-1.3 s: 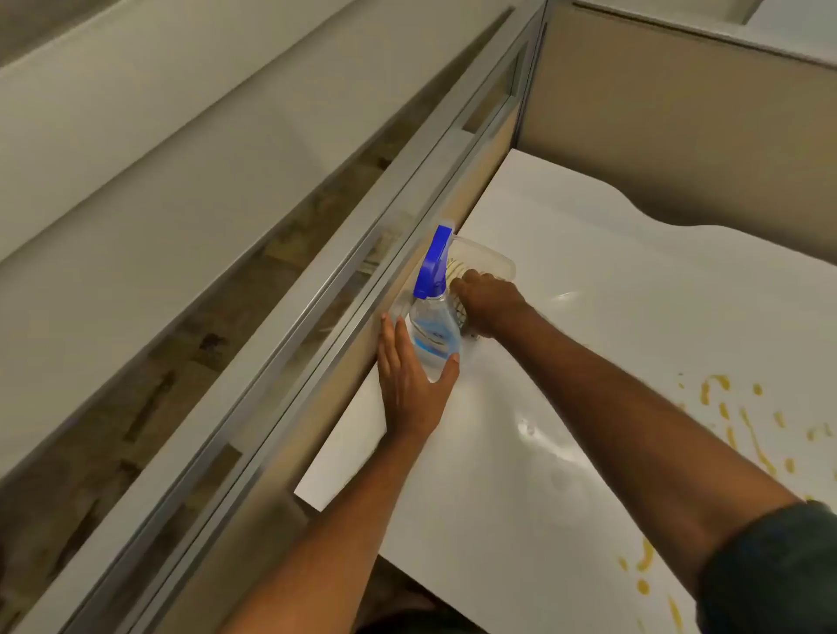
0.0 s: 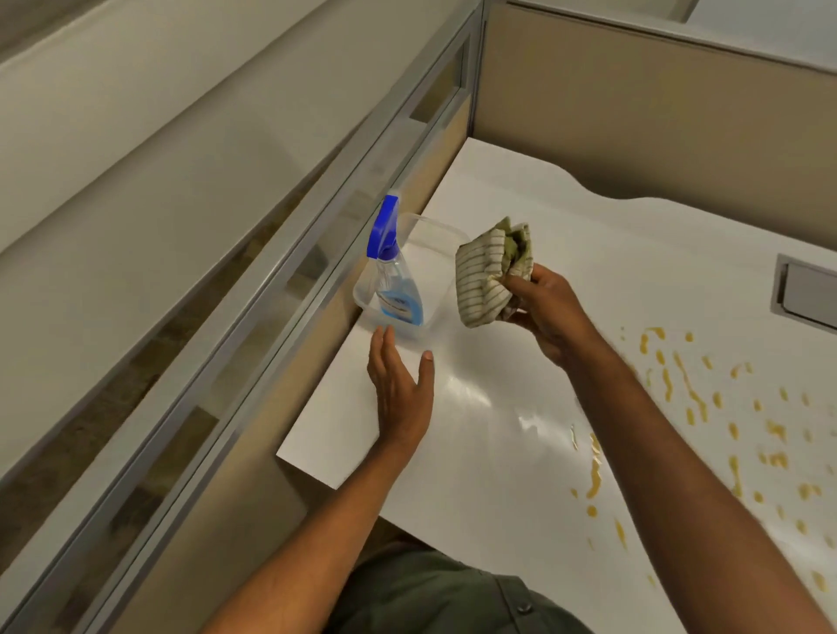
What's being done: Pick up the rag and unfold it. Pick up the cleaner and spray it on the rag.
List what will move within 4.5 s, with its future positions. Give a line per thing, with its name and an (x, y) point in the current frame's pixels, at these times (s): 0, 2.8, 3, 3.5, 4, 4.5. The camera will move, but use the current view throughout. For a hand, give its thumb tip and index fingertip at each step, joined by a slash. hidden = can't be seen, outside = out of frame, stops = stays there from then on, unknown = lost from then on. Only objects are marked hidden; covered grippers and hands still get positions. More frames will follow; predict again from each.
green and yellow striped rag: (490, 272) hidden hidden hidden (384, 395) (394, 398)
spray bottle of blue cleaner: (394, 272) (394, 272) (392, 273) (438, 354) (500, 460) (492, 479)
right hand: (499, 286)/(490, 278) (361, 264)/(398, 215) (371, 254)/(401, 214) unknown

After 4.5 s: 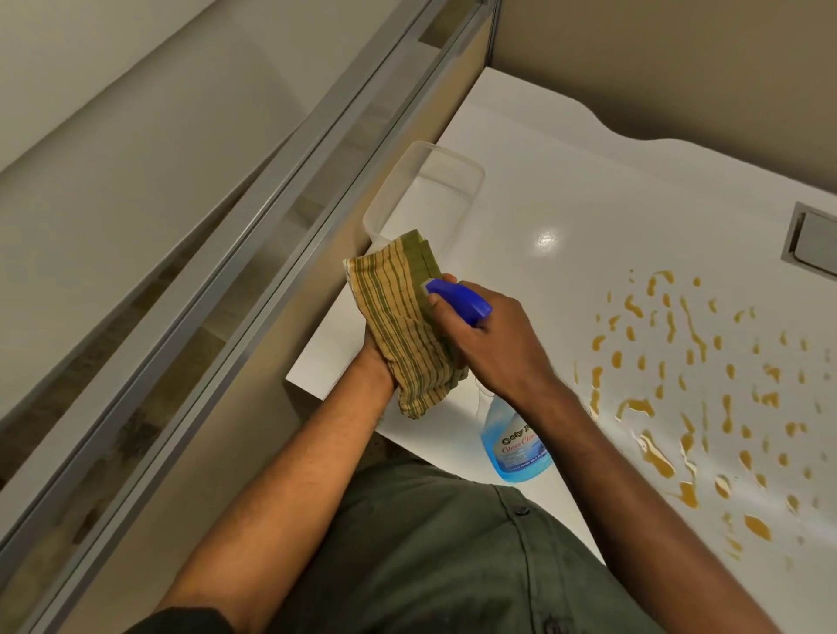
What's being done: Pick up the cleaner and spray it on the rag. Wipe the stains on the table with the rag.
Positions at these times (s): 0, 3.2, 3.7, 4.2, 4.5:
green and yellow striped rag: (404, 320) hidden hidden (405, 467) (499, 501)
spray bottle of blue cleaner: (500, 392) hidden (350, 287) (359, 299) (359, 299)

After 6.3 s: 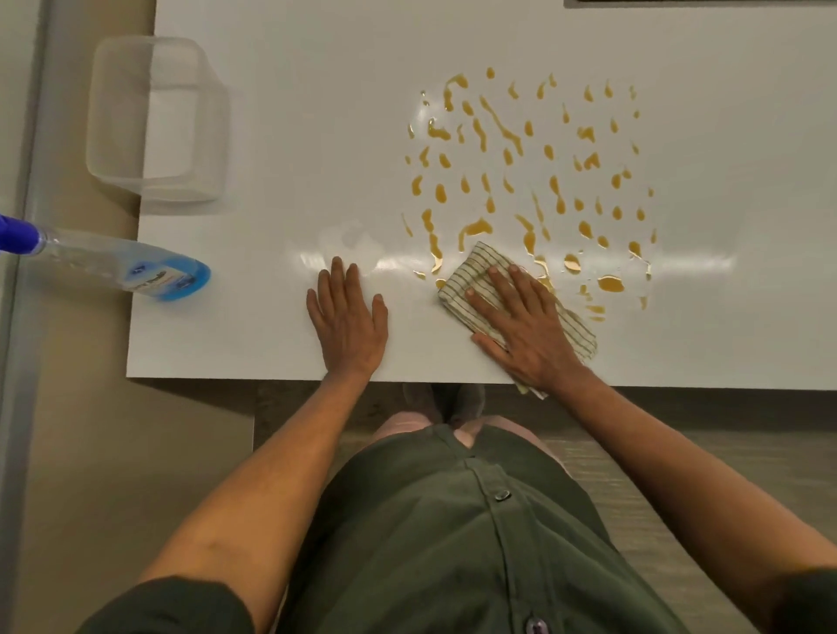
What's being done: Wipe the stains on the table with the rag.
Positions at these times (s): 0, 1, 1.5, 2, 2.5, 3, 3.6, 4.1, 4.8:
green and yellow striped rag: (515, 316) (424, 262) (541, 279) (426, 271) (535, 277) (514, 264) (510, 267) (458, 265) (528, 278)
right hand: (481, 332)/(478, 287) (396, 263)/(388, 230) (519, 266)/(533, 233) (404, 270)/(398, 235) (516, 267)/(531, 230) (499, 265)/(510, 226) (494, 268)/(501, 231) (435, 262)/(432, 226) (508, 272)/(517, 235)

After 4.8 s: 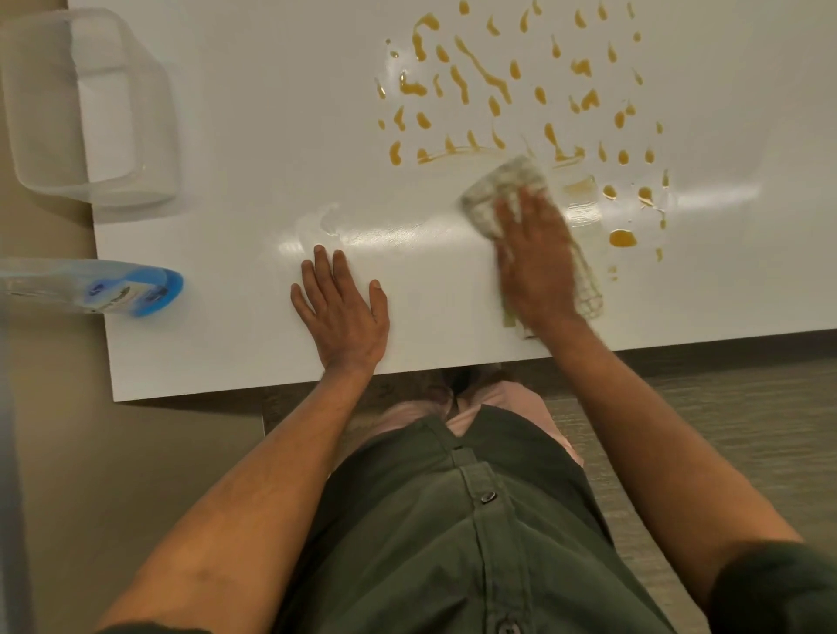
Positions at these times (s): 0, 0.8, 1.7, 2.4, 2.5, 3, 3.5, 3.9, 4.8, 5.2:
green and yellow striped rag: (531, 243) (508, 257) (555, 281) (578, 265) (631, 282) (596, 231) (680, 180) (642, 263) (717, 180) (558, 262)
left hand: (367, 286)/(329, 258) (366, 287)/(329, 258) (452, 264)/(422, 227) stops
right hand: (508, 239)/(514, 196) (479, 260)/(487, 216) (521, 280)/(518, 237) (554, 264)/(561, 220) (596, 275)/(601, 231) (567, 239)/(577, 197) (664, 158)/(689, 124) (606, 274)/(591, 234) (690, 164)/(705, 128) (541, 281)/(516, 251)

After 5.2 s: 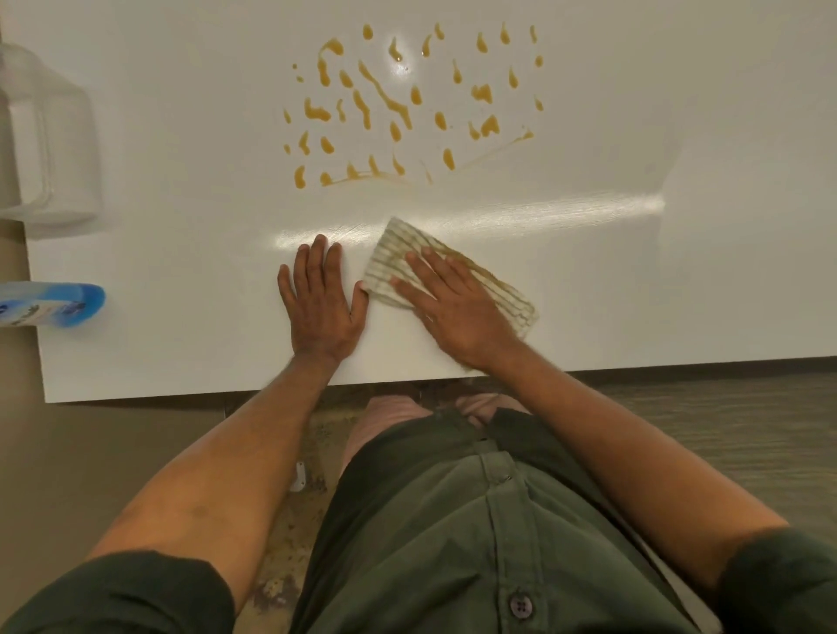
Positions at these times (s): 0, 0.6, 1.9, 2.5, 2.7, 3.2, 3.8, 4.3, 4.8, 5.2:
green and yellow striped rag: (447, 289) (575, 229) (560, 226) (351, 267) (337, 272) (352, 271) (330, 274) (265, 278) stops
left hand: (354, 283)/(325, 247) (354, 283)/(325, 247) (355, 283)/(326, 247) (294, 268)/(277, 243) (284, 251)/(266, 226) (376, 258)/(341, 221) (321, 262)/(309, 230) (280, 271)/(250, 235) (250, 276)/(215, 254) (291, 259)/(250, 229)
right hand: (429, 307)/(407, 277) (515, 251)/(528, 212) (533, 213)/(552, 175) (312, 267)/(326, 224) (329, 251)/(336, 212) (471, 234)/(478, 204) stops

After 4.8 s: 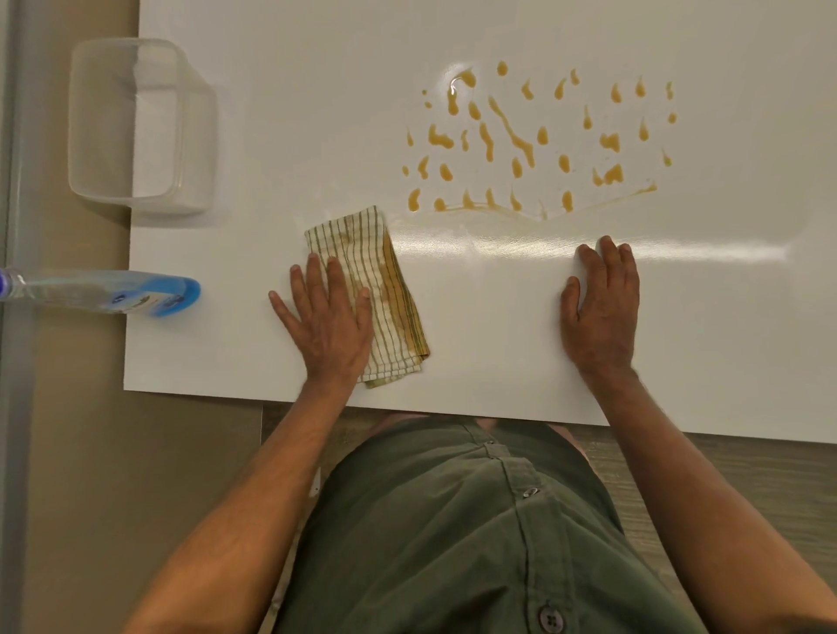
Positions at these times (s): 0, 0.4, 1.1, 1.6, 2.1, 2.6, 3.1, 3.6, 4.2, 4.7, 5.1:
green and yellow striped rag: (369, 295) (368, 294) (421, 150) (408, 205) (489, 175) (344, 150) (459, 247) (457, 124) (416, 120) (492, 191) (394, 87)
left hand: (356, 292)/(321, 265) (396, 280)/(359, 245) (436, 134)/(418, 97) (417, 180)/(405, 146) (516, 165)/(513, 121) (367, 127)/(351, 95) (479, 238)/(483, 195) (487, 117)/(476, 74) (440, 98)/(432, 61) (513, 183)/(519, 143) (416, 70)/(400, 32)

